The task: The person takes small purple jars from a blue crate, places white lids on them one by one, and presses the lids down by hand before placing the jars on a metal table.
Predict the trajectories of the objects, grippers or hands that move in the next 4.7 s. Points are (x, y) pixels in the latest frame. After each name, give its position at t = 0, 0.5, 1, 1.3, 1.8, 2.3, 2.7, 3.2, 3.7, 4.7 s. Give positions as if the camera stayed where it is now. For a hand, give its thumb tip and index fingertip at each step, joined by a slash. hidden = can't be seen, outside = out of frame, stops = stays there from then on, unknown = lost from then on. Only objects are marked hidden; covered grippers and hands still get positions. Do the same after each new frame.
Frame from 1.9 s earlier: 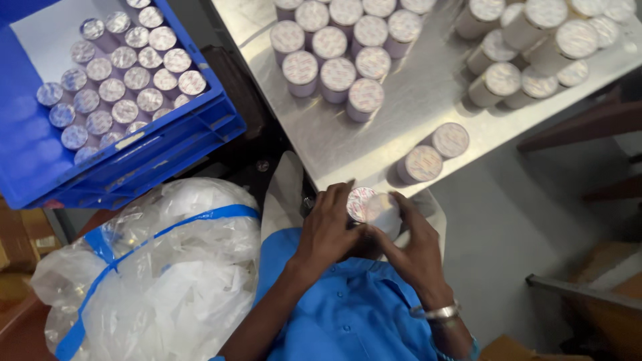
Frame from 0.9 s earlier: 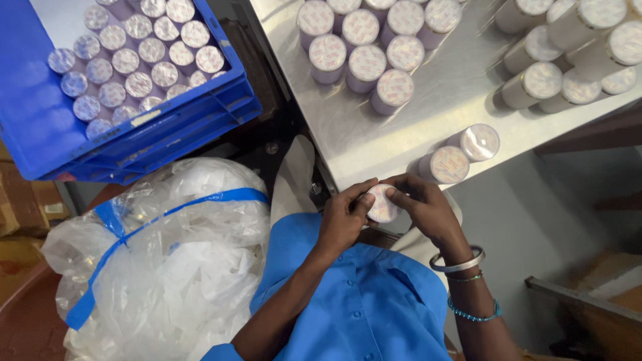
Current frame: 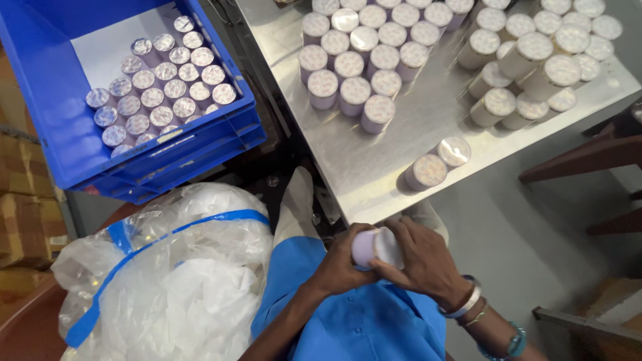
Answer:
small purple jar: (369, 249) (381, 283) (379, 271) (377, 243) (337, 137) (330, 108) stops
translucent white lid: (388, 249) (396, 285) (393, 268) (392, 240) (340, 130) (330, 102) stops
left hand: (382, 274)/(371, 223) (371, 280)/(388, 262) (380, 293)/(382, 250) (381, 269)/(379, 224) (347, 150)/(320, 127) (293, 169)/(278, 157) (234, 303)/(229, 291) (262, 269)/(243, 256) (259, 275)/(257, 274) (247, 282)/(242, 275)
right hand: (371, 263)/(386, 224) (395, 246)/(382, 276) (392, 254)/(386, 250) (383, 230)/(379, 239) (384, 269)/(390, 254) (373, 280)/(373, 264) (362, 293)/(362, 274) (374, 301)/(376, 289) (361, 299)/(366, 284) (365, 294)/(367, 280)

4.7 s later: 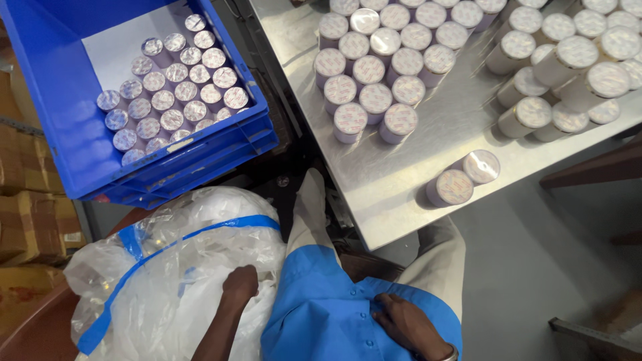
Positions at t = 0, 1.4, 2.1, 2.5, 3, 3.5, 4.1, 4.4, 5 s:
small purple jar: hidden hidden (146, 144) (346, 182) (387, 203) (384, 207) (381, 200) (381, 201) (383, 245)
translucent white lid: hidden (355, 284) (357, 286) (353, 310) (405, 222) (385, 205) (379, 189) (380, 190) (395, 265)
left hand: (254, 292)/(249, 284) (169, 159)/(163, 156) (155, 150)/(152, 132) (339, 203)/(337, 177) (377, 214)/(363, 180) (385, 202)/(378, 192) (380, 186)/(384, 186) (377, 186)/(381, 185) (399, 264)/(384, 224)
right hand: (375, 314)/(377, 297) (347, 313)/(354, 280) (348, 312)/(357, 279) (350, 323)/(344, 311) (410, 225)/(413, 214) (400, 195)/(401, 190) (393, 193)/(395, 190) (392, 191)/(398, 194) (385, 262)/(410, 225)

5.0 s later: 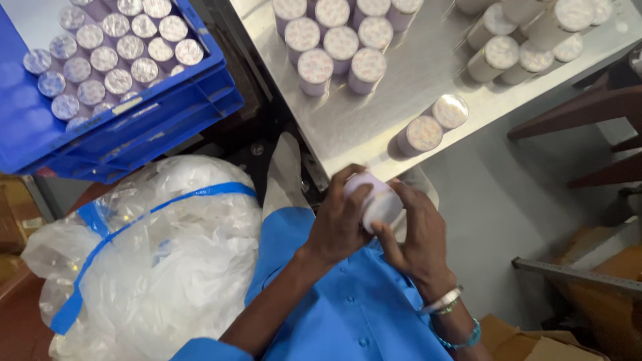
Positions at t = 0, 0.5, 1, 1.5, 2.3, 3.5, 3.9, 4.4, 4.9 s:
small purple jar: (369, 197) (365, 235) (387, 234) (386, 221) (372, 227) (342, 85) stops
translucent white lid: (383, 212) (385, 251) (401, 233) (398, 230) (393, 226) (343, 78) stops
left hand: (386, 219)/(369, 177) (369, 229)/(381, 193) (390, 246)/(387, 215) (389, 221)/(382, 195) (363, 222)/(367, 204) (222, 244)/(212, 236) (223, 262)/(221, 262) (242, 239)/(240, 240) (254, 260)/(244, 251)
right hand: (371, 218)/(396, 176) (364, 284)/(395, 211) (421, 215)/(381, 207) (410, 200)/(377, 196) (395, 249)/(401, 205) (349, 138)/(372, 103) (346, 224)/(350, 224) (334, 258)/(346, 256) (341, 264)/(344, 254)

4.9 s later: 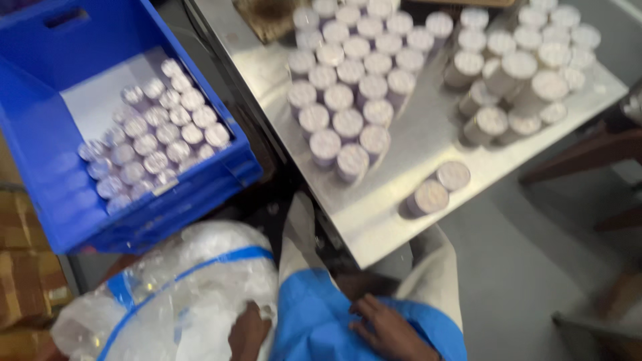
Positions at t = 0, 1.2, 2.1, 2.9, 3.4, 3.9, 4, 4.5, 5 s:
small purple jar: hidden hidden hidden (355, 218) (355, 218) (359, 216) (359, 218) (366, 222) (371, 219)
translucent white lid: hidden hidden hidden (382, 224) (358, 215) (361, 215) (361, 217) (368, 220) (373, 215)
left hand: (265, 321)/(255, 311) (229, 156)/(211, 159) (183, 192)/(175, 181) (352, 254)/(345, 197) (354, 215)/(351, 204) (350, 207)/(356, 199) (352, 207)/(357, 201) (354, 208)/(357, 200) (359, 222)/(359, 209)
right hand: (352, 323)/(354, 313) (333, 312)/(326, 302) (344, 309)/(344, 283) (374, 246)/(396, 210) (364, 222)/(370, 199) (371, 214)/(371, 198) (372, 215)/(376, 202) (367, 219)/(378, 195) (366, 234)/(372, 206)

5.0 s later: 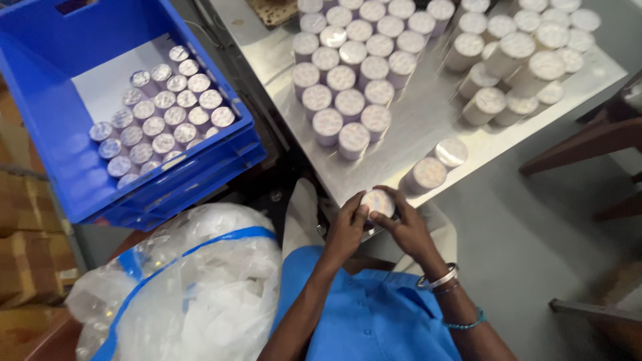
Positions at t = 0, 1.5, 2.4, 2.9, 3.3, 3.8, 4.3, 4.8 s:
small purple jar: (376, 206) (380, 259) (381, 256) (382, 263) (375, 257) (370, 159) stops
translucent white lid: (378, 203) (405, 263) (401, 257) (405, 265) (392, 260) (372, 154) stops
left hand: (364, 210)/(364, 198) (375, 249)/(374, 235) (379, 252)/(372, 229) (378, 253)/(377, 244) (378, 249)/(370, 236) (260, 272)/(258, 270) (255, 290)/(255, 279) (255, 299)/(251, 294)
right hand: (371, 220)/(377, 194) (406, 267)/(391, 241) (412, 254)/(389, 235) (389, 276)/(396, 240) (399, 238)/(378, 253) (355, 214)/(382, 180) (359, 213)/(365, 193) (367, 194)/(391, 165)

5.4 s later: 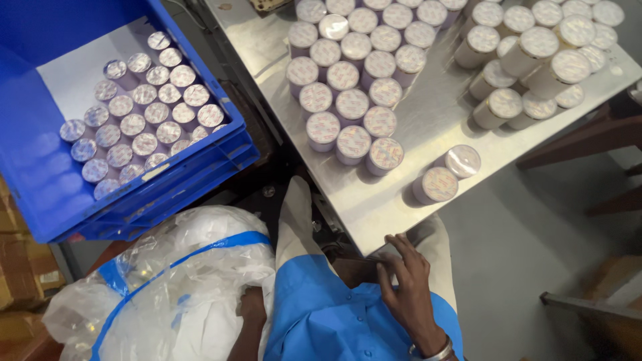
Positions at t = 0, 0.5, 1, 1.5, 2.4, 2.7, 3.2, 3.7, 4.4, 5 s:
small purple jar: hidden hidden hidden hidden hidden hidden (165, 110) (351, 211) (365, 221) (363, 216)
translucent white lid: hidden hidden (232, 293) (258, 307) (377, 302) (387, 302) (385, 290) (407, 279) (370, 227) (364, 214)
left hand: (260, 283)/(258, 274) (252, 295)/(247, 290) (227, 297)/(222, 294) (255, 308)/(253, 303) (200, 142)/(196, 141) (202, 159)/(201, 153) (168, 116)/(139, 102) (363, 226)/(345, 188) (366, 222)/(359, 199) (356, 203)/(358, 198)
right hand: (380, 266)/(380, 251) (377, 265)/(377, 254) (340, 283)/(337, 269) (251, 313)/(249, 300) (369, 287)/(369, 285) (378, 286)/(377, 283) (374, 278)/(378, 274) (396, 291)/(396, 262) (373, 223)/(376, 206) (372, 200)/(368, 197)

